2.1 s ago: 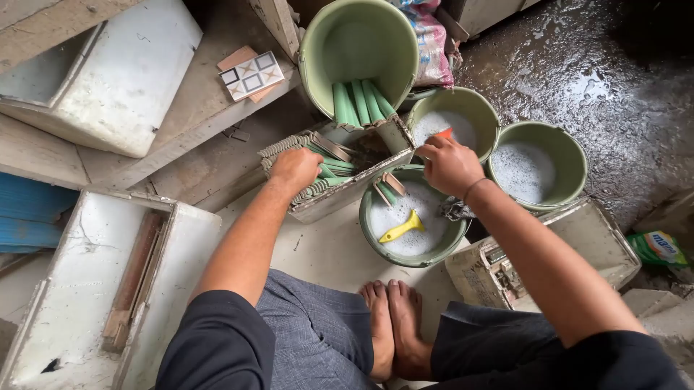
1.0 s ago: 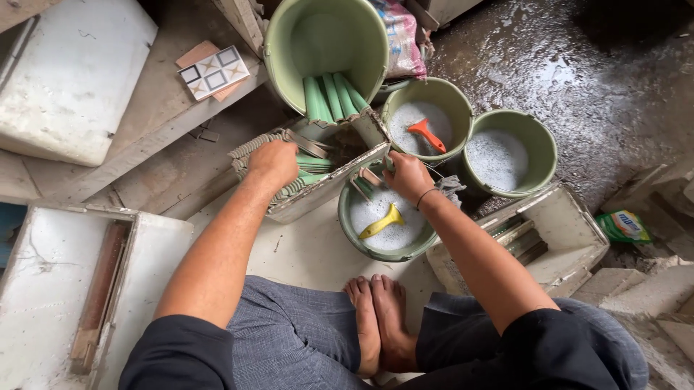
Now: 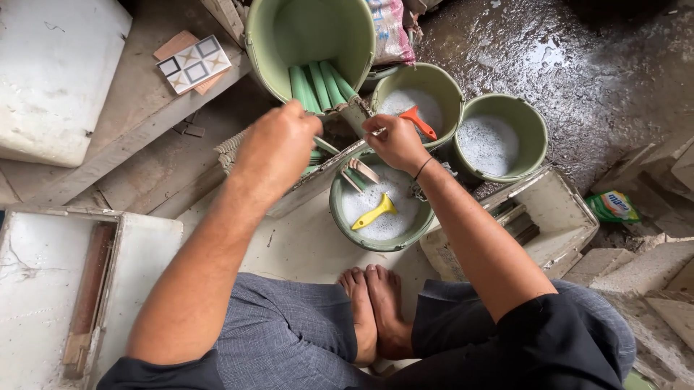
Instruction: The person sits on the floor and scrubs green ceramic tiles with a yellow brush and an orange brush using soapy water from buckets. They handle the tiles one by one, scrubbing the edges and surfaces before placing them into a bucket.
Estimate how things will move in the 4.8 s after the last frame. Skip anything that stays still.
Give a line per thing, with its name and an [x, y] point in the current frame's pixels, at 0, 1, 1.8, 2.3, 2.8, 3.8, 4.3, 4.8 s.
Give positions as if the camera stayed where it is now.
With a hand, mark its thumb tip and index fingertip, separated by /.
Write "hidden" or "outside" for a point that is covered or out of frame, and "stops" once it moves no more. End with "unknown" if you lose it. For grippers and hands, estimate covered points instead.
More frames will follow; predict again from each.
yellow brush: [375, 212] [366, 216] [397, 194] [398, 184] [394, 181] [411, 182] [396, 185] [399, 197]
green ceramic trim tile: [324, 145] [340, 192] [355, 192] [356, 194] [358, 199] stops
left hand: [309, 145]/[308, 138] [340, 194]/[340, 187] [348, 187]/[353, 185] [349, 192]/[353, 185] [348, 196]/[350, 191] [349, 196]/[354, 190] [348, 195]/[355, 183] [348, 201]/[354, 188]
right hand: [367, 138]/[364, 128] [373, 215]/[378, 214] [390, 203]/[389, 188] [396, 187]/[438, 151] [388, 188]/[395, 159] [407, 182]/[457, 160] [388, 193]/[390, 176] [400, 204]/[395, 193]

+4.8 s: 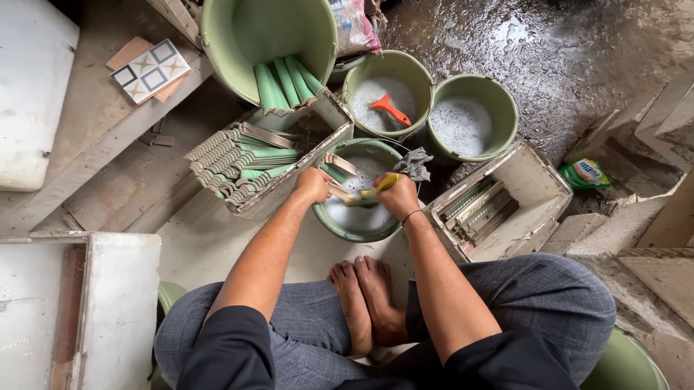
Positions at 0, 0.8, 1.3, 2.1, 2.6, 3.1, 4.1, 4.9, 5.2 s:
yellow brush: [376, 190] [368, 182] [371, 181] [367, 185] [376, 187] [388, 179] [367, 173] [376, 166] [379, 169]
left hand: [328, 198]/[333, 185] [329, 193]/[333, 184] [328, 180]/[333, 183] [328, 180]/[332, 185] [333, 194]/[337, 186] [324, 169]/[334, 166] [316, 165]/[323, 163] [326, 171]/[332, 173] [326, 173]/[331, 172]
right hand: [379, 196]/[373, 185] [370, 190]/[365, 177] [376, 193]/[371, 181] [373, 193]/[367, 181] [379, 194]/[372, 184] [388, 185]/[391, 177] [367, 175]/[367, 165] [371, 166]/[384, 138] [375, 177]/[374, 146]

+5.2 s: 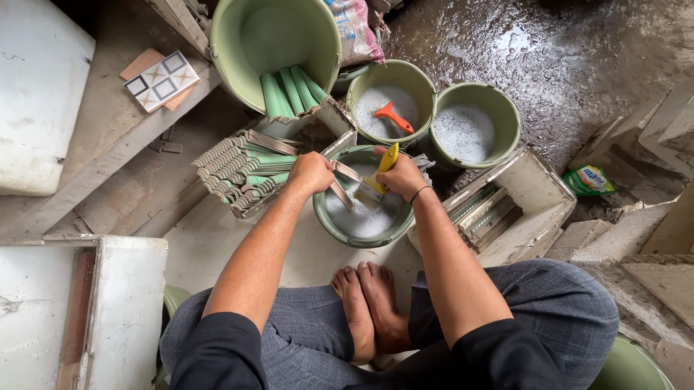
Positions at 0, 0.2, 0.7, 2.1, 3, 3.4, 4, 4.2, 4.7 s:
yellow brush: [382, 172] [376, 186] [386, 201] [379, 201] stops
green ceramic trim tile: [348, 171] [348, 171] [348, 171] [343, 168] [390, 99] [364, 114] [356, 96] stops
green ceramic trim tile: [339, 193] [338, 192] [336, 194] [325, 190] [331, 185] [329, 185] stops
left hand: [329, 175]/[334, 175] [330, 180]/[336, 178] [326, 185]/[333, 185] [316, 184]/[313, 185] [322, 178]/[323, 178] [324, 168]/[316, 173] [255, 132]/[249, 137] [260, 137]/[254, 141] [259, 139]/[257, 142]
right hand: [377, 180]/[377, 149] [372, 191]/[369, 179] [388, 188]/[389, 184] [347, 176]/[350, 161] [397, 97]/[397, 85] [363, 125]/[360, 118] [389, 132]/[384, 124] [390, 135]/[386, 128] [370, 131]/[368, 127]

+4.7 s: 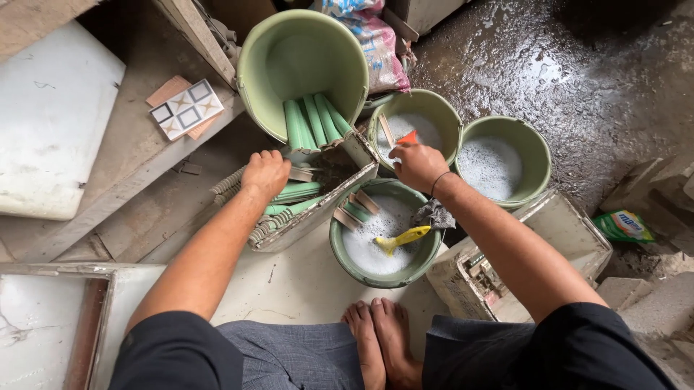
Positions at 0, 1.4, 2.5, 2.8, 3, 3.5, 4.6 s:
orange brush: [409, 140] [409, 140] [409, 140] [409, 140] [409, 140] [404, 135] [451, 112]
bunch of green trim tiles with beige backs: [297, 173] [255, 190] [265, 183] [269, 178] [271, 179] [293, 172] [410, 138]
green ceramic trim tile: hidden [312, 172] [392, 125] [391, 117] [389, 125] [380, 133] hidden
left hand: [280, 167]/[278, 169] [210, 190]/[211, 191] [205, 193]/[217, 197] [205, 194]/[220, 196] [206, 196]/[224, 196] [229, 188]/[250, 181] [400, 128]/[396, 132]
right hand: [394, 166]/[393, 161] [339, 171]/[335, 165] [404, 116]/[391, 116] [402, 104]/[388, 106] [391, 125]/[386, 117] [410, 145]/[408, 135] [462, 125]/[459, 116]

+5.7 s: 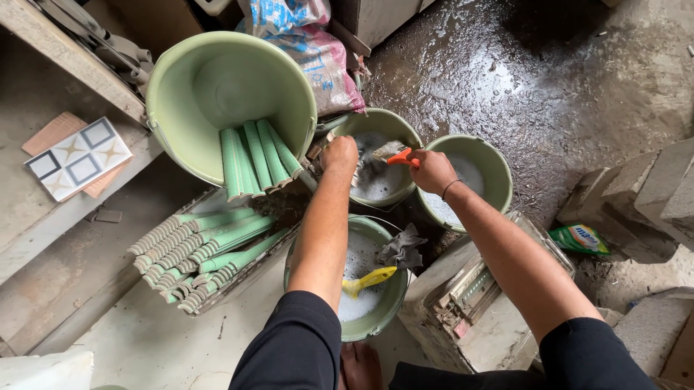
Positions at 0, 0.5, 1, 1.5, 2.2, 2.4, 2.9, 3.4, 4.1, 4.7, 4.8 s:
orange brush: [399, 157] [398, 158] [383, 144] [385, 143] [389, 139] [384, 150] [389, 149] [387, 141] stops
bunch of green trim tiles: [222, 219] [222, 219] [222, 219] [222, 219] [222, 219] [222, 219] [222, 219] [241, 219] [241, 228] [248, 224] [272, 203]
left hand: [348, 146]/[346, 148] [355, 183]/[357, 186] [287, 310]/[293, 295] [284, 309]/[287, 286] [278, 293]/[280, 272] [239, 257]/[239, 238] [222, 260]/[215, 230] [242, 227]/[248, 218] [229, 227]/[231, 226] [217, 214]/[221, 220] [237, 194]/[243, 204]
right hand: [410, 166]/[405, 157] [401, 153]/[401, 143] [400, 127]/[400, 127] [407, 127]/[408, 129] [402, 125]/[404, 121] [397, 143]/[399, 135] [406, 147]/[400, 136] [389, 184]/[381, 179] [397, 177]/[390, 170] [397, 169]/[392, 161] [398, 156]/[391, 147]

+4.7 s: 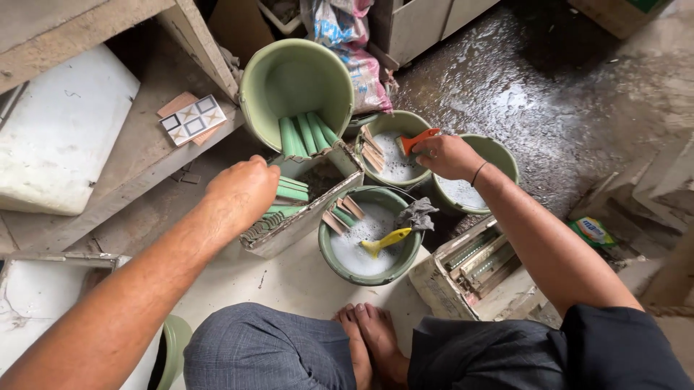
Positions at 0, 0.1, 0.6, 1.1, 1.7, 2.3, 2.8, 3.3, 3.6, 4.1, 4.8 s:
orange brush: [413, 141] [413, 141] [413, 141] [413, 141] [417, 139] [409, 143] [414, 134] [414, 146] [429, 157] [430, 155] [420, 137]
bunch of green trim tiles: [284, 188] [306, 171] [361, 143] [382, 154] [386, 150] [386, 153] [386, 158] [376, 150] [388, 153] [388, 151] [383, 147]
left hand: [259, 179]/[261, 186] [277, 163]/[281, 173] [378, 137]/[376, 144] [379, 151]/[374, 152] [379, 168]/[388, 152] [387, 174]/[389, 165] [377, 163]/[379, 154] [366, 173]/[361, 154] [372, 165]/[368, 151] [371, 161]/[369, 151] [376, 159]/[370, 151]
right hand: [417, 159]/[414, 152] [419, 147]/[414, 139] [431, 132]/[426, 126] [429, 136]/[428, 129] [435, 143]/[433, 131] [405, 148]/[410, 136] [435, 118]/[432, 125] [430, 135]/[428, 140] [435, 144]/[436, 148] [436, 142]/[438, 146] [427, 125]/[429, 129]

